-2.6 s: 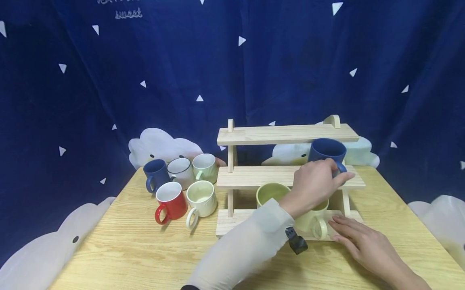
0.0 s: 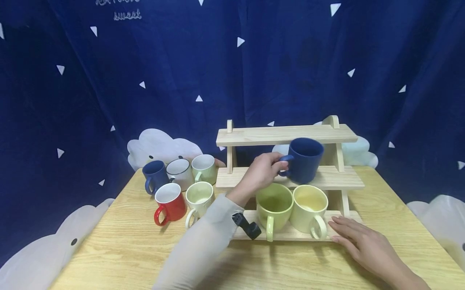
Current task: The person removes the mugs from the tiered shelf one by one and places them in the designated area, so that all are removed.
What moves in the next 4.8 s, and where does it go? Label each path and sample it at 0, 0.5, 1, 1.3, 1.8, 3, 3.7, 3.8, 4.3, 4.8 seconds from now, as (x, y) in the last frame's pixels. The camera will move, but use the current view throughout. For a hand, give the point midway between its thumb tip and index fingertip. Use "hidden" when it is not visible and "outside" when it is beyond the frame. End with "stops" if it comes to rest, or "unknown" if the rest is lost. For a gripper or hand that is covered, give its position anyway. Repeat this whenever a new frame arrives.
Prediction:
dark blue mug: (304, 160) (276, 147) (228, 148) (200, 147) (168, 154) (124, 189) (136, 201) (136, 201) (140, 202) (140, 202)
left hand: (289, 164) (262, 154) (215, 157) (187, 158) (155, 165) (116, 201) (128, 213) (129, 213) (135, 214) (124, 210)

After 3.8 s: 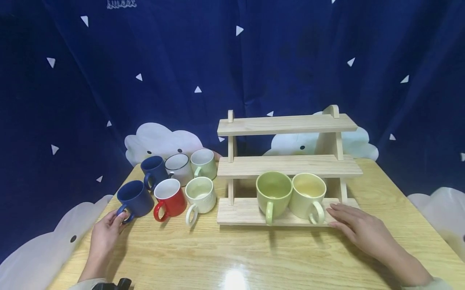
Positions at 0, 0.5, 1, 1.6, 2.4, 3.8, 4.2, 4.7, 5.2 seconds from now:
left hand: (128, 211) (134, 212) (122, 208) (153, 199) (212, 199) (276, 222) (268, 220) (253, 209) (250, 208)

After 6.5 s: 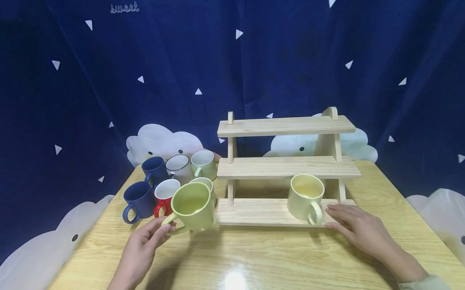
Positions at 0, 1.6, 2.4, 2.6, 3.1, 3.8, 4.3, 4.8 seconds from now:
large olive green mug: (193, 207) (105, 235) (108, 233) stops
left hand: (175, 222) (88, 255) (91, 253) (92, 249) (98, 226) (161, 202) (205, 199) (239, 198)

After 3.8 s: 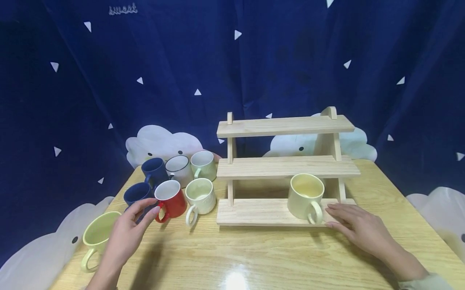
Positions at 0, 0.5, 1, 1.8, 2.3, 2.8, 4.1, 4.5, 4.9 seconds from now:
pale yellow mug: (306, 196) (306, 196) (306, 196) (306, 196) (306, 196) (305, 196) (298, 196) (294, 197) (283, 201)
left hand: (161, 203) (205, 199) (239, 199) (282, 207) (303, 214) (321, 222) (289, 212) (282, 206) (269, 208)

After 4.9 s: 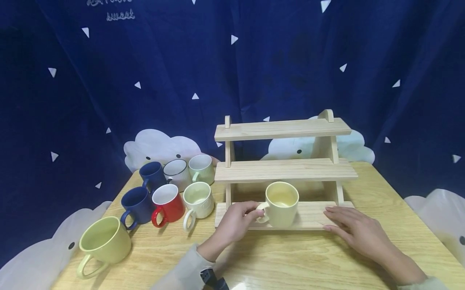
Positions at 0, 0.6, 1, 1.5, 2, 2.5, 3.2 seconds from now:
pale yellow mug: (281, 204) (253, 203) (221, 203) (179, 215) (155, 229) (143, 238) (141, 238)
left hand: (267, 211) (238, 213) (205, 215) (164, 231) (139, 247) (130, 258) (129, 259)

